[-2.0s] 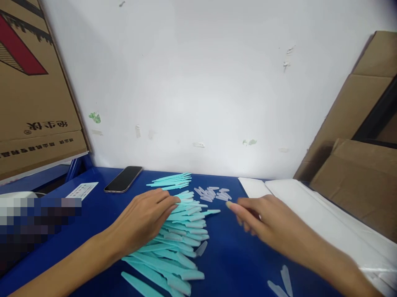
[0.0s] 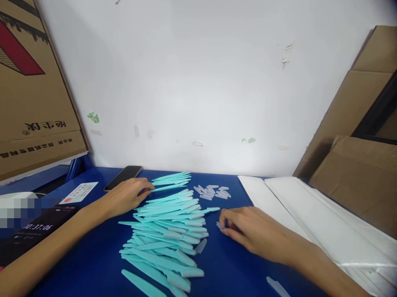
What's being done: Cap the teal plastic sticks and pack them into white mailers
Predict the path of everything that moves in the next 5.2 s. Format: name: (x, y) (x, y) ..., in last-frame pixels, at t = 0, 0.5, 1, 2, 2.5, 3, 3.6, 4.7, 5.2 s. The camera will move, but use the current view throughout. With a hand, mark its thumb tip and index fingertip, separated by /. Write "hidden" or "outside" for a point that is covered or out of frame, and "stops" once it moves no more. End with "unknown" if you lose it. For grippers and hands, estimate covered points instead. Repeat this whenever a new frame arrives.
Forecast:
teal plastic stick: (166, 188) (173, 188) (189, 196) (190, 204) (188, 214) hidden hidden hidden hidden
teal plastic stick: hidden hidden (168, 186) (168, 186) (168, 186) (168, 186) (166, 187) (170, 176) (187, 195)
translucent plastic cap: (220, 225) (218, 202) (220, 203) (213, 210) (207, 218) hidden hidden hidden hidden
translucent plastic cap: (277, 286) (277, 286) (277, 286) (277, 286) (277, 286) (253, 258) (232, 233) (220, 200) (217, 197)
left hand: (154, 191)/(155, 192) (159, 188)/(163, 187) (163, 196)/(170, 194) (168, 204)/(178, 201) (175, 212)/(183, 210) (161, 196)/(162, 199) (158, 188)/(160, 191) (154, 181)/(156, 181) (163, 194)/(169, 195)
right hand: (227, 227)/(228, 234) (225, 206)/(220, 205) (225, 206)/(218, 203) (221, 216)/(211, 209) (214, 222)/(204, 215) unknown

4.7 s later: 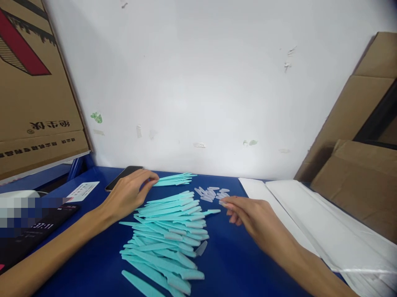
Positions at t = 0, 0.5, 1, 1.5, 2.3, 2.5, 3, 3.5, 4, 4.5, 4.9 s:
teal plastic stick: (172, 177) (190, 196) (192, 205) (194, 205) hidden hidden hidden hidden hidden hidden hidden
translucent plastic cap: (222, 202) (219, 199) (216, 208) (216, 212) hidden hidden hidden hidden hidden hidden hidden
left hand: (156, 182)/(158, 182) (165, 195)/(171, 196) (170, 201)/(180, 202) (171, 201)/(186, 197) (163, 195)/(166, 199) (159, 187)/(163, 187) (159, 189)/(161, 188) (157, 186)/(156, 190) (160, 187)/(160, 190) stops
right hand: (231, 204)/(221, 210) (231, 206)/(217, 197) (234, 216)/(212, 205) (232, 218)/(209, 204) (222, 211)/(214, 210) (216, 213)/(208, 197) (218, 207)/(209, 201) (217, 210)/(211, 212) (218, 209)/(215, 213) (225, 202)/(219, 192) (226, 201)/(217, 199)

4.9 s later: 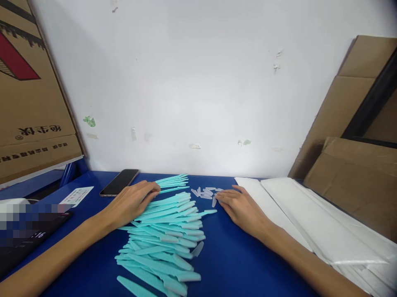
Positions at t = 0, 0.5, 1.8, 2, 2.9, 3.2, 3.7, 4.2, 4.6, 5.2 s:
teal plastic stick: (169, 189) (170, 189) (174, 192) (174, 192) (183, 200) (185, 201) (187, 205) (188, 214) (189, 219) (187, 218)
translucent plastic cap: hidden (216, 196) (218, 204) (217, 202) (217, 203) (215, 204) (211, 210) (206, 219) stops
left hand: (157, 192)/(159, 193) (158, 193)/(161, 192) (160, 196)/(165, 193) (160, 197)/(166, 194) (163, 202)/(174, 197) (163, 203)/(174, 198) (167, 207)/(178, 202) (169, 215)/(184, 208) (172, 219)/(188, 216) (171, 216)/(186, 212)
right hand: (221, 201)/(213, 199) (222, 199)/(214, 199) (223, 206)/(219, 206) (222, 205)/(213, 203) (221, 202)/(217, 205) (219, 205)/(214, 205) (214, 213)/(209, 209) (211, 224)/(204, 219) (214, 224)/(205, 220) (211, 225)/(203, 221)

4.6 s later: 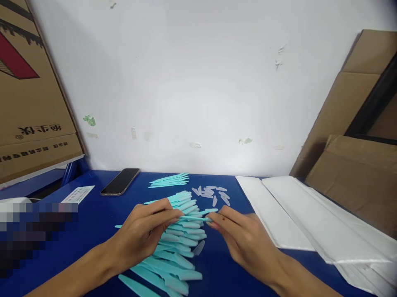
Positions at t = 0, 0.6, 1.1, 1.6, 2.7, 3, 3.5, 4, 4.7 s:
teal plastic stick: hidden hidden hidden hidden (166, 186) (164, 185) (168, 185) (183, 196) (184, 203)
translucent plastic cap: (225, 200) (225, 200) (224, 199) (224, 198) (222, 201) (222, 200) (219, 199) (214, 201) (210, 208)
left hand: (172, 218)/(188, 215) (171, 215)/(186, 211) (166, 206)/(169, 208) (156, 188)/(158, 187) (149, 186)/(149, 191) (148, 185)/(148, 190) (151, 184)/(152, 189) (156, 191)/(158, 195) (163, 197)/(165, 204)
right hand: (215, 223)/(206, 219) (211, 224)/(204, 220) (228, 194)/(221, 192) (227, 198)/(222, 198) (229, 203)/(223, 206) (230, 202)/(223, 203) (225, 201)/(218, 200) (220, 205)/(212, 201) (216, 212)/(204, 206)

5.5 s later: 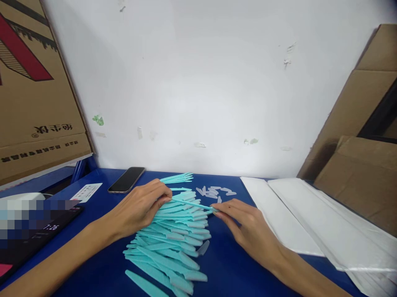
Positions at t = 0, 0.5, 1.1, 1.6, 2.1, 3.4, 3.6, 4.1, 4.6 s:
teal plastic stick: (174, 190) (174, 190) (174, 190) (172, 189) (171, 190) (183, 187) (189, 189) (191, 193) (190, 194)
translucent plastic cap: (219, 200) (219, 200) (219, 202) (224, 206) (221, 200) stops
left hand: (168, 197)/(169, 202) (170, 201)/(179, 202) (166, 192)/(169, 195) (159, 189)/(163, 189) (157, 189)/(155, 193) (159, 190)/(168, 188) (161, 193)/(171, 191) stops
right hand: (219, 213)/(208, 208) (223, 206)/(214, 192) (230, 206)/(216, 200) (228, 206)/(221, 202) (231, 205)/(219, 201) (223, 199)/(218, 202) stops

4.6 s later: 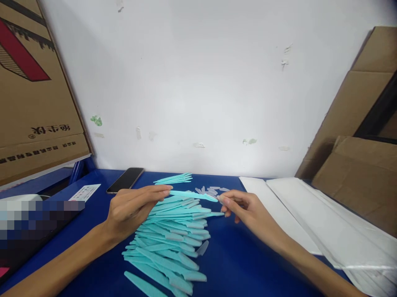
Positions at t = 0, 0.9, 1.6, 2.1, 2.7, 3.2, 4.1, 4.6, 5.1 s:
teal plastic stick: (189, 195) (192, 209) (191, 206) hidden hidden hidden hidden hidden hidden
teal plastic stick: hidden hidden hidden hidden hidden hidden (172, 187) (171, 190) (189, 199)
translucent plastic cap: (220, 199) (215, 212) (212, 211) hidden hidden hidden hidden hidden hidden
translucent plastic cap: hidden hidden hidden hidden (231, 193) (231, 198) (229, 204) (227, 195) (216, 202)
left hand: (162, 196)/(172, 193) (168, 209)/(184, 210) (168, 203)/(183, 203) (172, 202)/(176, 203) (168, 194)/(170, 197) unknown
right hand: (222, 197)/(217, 203) (217, 207)/(214, 215) (215, 209)/(209, 214) (231, 192)/(226, 192) (234, 195)/(227, 188) (235, 202)/(228, 193) (236, 202)/(233, 207) (233, 197)/(229, 201) (224, 206)/(213, 199)

